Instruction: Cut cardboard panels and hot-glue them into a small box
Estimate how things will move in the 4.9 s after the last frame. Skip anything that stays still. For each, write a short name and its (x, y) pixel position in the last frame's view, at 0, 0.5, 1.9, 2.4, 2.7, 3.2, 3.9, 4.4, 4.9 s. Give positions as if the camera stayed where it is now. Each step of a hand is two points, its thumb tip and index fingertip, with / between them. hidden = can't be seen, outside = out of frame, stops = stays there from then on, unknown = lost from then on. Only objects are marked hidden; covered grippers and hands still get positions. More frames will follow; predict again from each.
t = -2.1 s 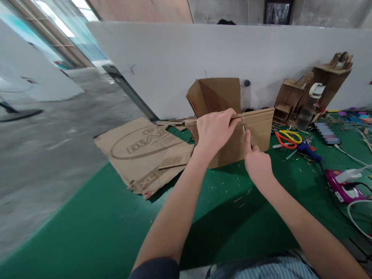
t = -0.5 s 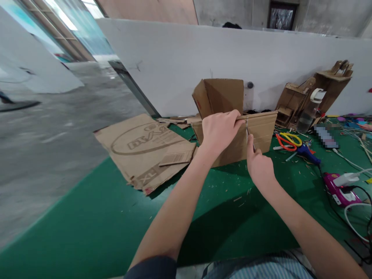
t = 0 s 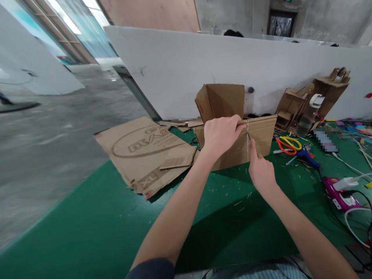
utility knife: (250, 137) (249, 135) (250, 140) (248, 136) (248, 138) (251, 143) (249, 140) (249, 139) (250, 146)

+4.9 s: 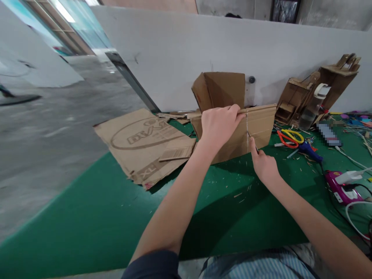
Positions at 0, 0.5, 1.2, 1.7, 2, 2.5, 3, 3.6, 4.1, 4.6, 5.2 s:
utility knife: (251, 138) (252, 140) (249, 133) (250, 139) (250, 141) (248, 137) (251, 143) stops
left hand: (243, 114)/(238, 114) (244, 115)/(239, 115) (243, 115)/(237, 115) (243, 115)/(238, 115) (244, 115)/(238, 115) (243, 114)/(237, 115) (243, 115)/(237, 116) (244, 115)/(239, 116) (245, 115)/(239, 116) (243, 115)/(239, 114) (234, 119)/(231, 100)
right hand: (261, 160)/(251, 139) (260, 164)/(252, 143) (256, 155)/(251, 133) (258, 163)/(251, 140) (260, 164)/(251, 143) (257, 158)/(249, 138) (258, 163)/(250, 143) (259, 165)/(251, 146) stops

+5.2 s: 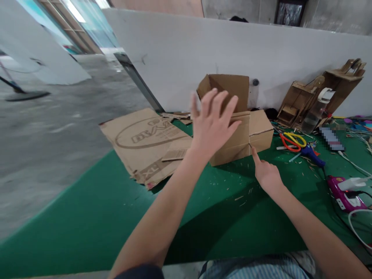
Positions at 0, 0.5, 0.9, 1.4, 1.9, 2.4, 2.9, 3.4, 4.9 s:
utility knife: (252, 147) (253, 148) (253, 146) (254, 146) (255, 152) (254, 152) (253, 150) (254, 154) (275, 143)
large plain cardboard panel: (231, 143) (225, 135) (226, 135) (227, 136) (227, 136) (226, 135) (226, 136) (227, 138) (221, 158)
left hand: (238, 122)/(235, 103) (228, 155)/(224, 146) (229, 156)/(228, 146) (231, 157)/(228, 148) (231, 156)/(228, 148) (229, 156)/(227, 147) (230, 157)/(228, 147) (231, 157)/(228, 150) (211, 158)/(211, 149)
right hand: (262, 169)/(252, 149) (258, 166)/(255, 148) (263, 164)/(254, 147) (265, 165)/(254, 145) (267, 173)/(256, 154) (268, 173)/(257, 155) (265, 168)/(254, 151) (268, 174)/(256, 157) (273, 155)/(274, 142)

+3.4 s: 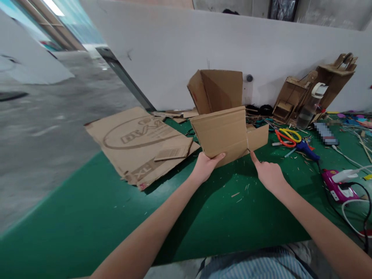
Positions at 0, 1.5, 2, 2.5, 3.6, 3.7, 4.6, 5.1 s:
utility knife: (250, 151) (270, 138) (269, 142) (268, 148) (263, 147) (263, 147) (260, 147) (268, 140)
large plain cardboard panel: (221, 135) (215, 156) (213, 158) hidden (170, 143) (166, 143) (152, 132) (150, 143)
small cardboard piece with printed label: (172, 153) (172, 153) (172, 153) (172, 153) (172, 153) (172, 153) (172, 153) (202, 146)
large cardboard sheet with oval logo: (132, 137) (132, 137) (132, 137) (132, 137) (132, 137) (132, 137) (125, 128) (124, 129)
left hand: (226, 154)/(223, 147) (204, 156)/(205, 147) (200, 146)/(193, 155) unknown
right hand: (264, 170)/(252, 153) (269, 151)/(269, 137) (267, 151)/(265, 147) (265, 152)/(263, 148) (261, 154)/(260, 149) (261, 154)/(260, 149) (260, 155)/(259, 150) (270, 148)/(266, 144)

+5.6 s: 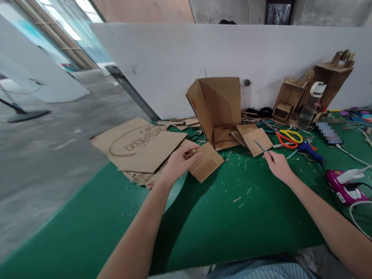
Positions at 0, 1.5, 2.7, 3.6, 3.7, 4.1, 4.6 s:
utility knife: (264, 150) (277, 148) stops
small cardboard piece with printed label: (206, 162) (228, 165) (236, 178) (245, 184) (248, 180) stops
small plain cardboard panel: (257, 142) (260, 139) (261, 161) (262, 138) (259, 140) (256, 145) (246, 155)
small creased cardboard piece: hidden (239, 136) (231, 143) (227, 145) stops
left hand: (202, 154)/(200, 149) (218, 159)/(220, 147) (232, 153)/(238, 148) (246, 162)/(246, 157) (245, 160)/(248, 159) (246, 163)/(244, 155) (245, 158)/(243, 159)
right hand: (265, 154)/(265, 161) (269, 141)/(269, 133) (270, 152)/(264, 144) (268, 151)/(269, 137) (264, 154)/(266, 139) (262, 161)/(260, 148) (256, 158)/(256, 154)

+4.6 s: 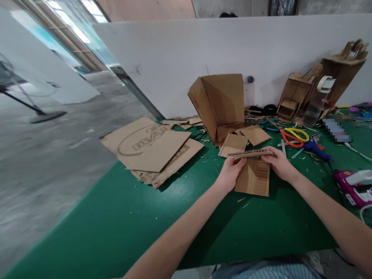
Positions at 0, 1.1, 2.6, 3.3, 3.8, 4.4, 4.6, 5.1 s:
small cardboard piece with printed label: (253, 177) (249, 175) (250, 176) (257, 165) (260, 163) (242, 150) stops
small plain cardboard panel: (250, 154) (252, 146) (252, 148) (263, 150) (259, 151) stops
blue hot glue gun: (316, 147) (316, 147) (316, 147) (316, 147) (316, 144) (317, 141) (319, 130) (281, 161)
left hand: (250, 157)/(248, 158) (243, 157)/(243, 153) (245, 159)/(242, 156) (249, 163)/(247, 152) (255, 164)/(255, 158) (240, 155)/(241, 149) (238, 155)/(240, 147) (233, 157)/(239, 146)
right hand: (261, 158)/(261, 153) (266, 164)/(256, 155) (260, 159)/(254, 157) (276, 158)/(270, 148) (299, 144)/(298, 132) (319, 146)/(326, 138) (316, 140)/(329, 121) (268, 163)/(270, 165)

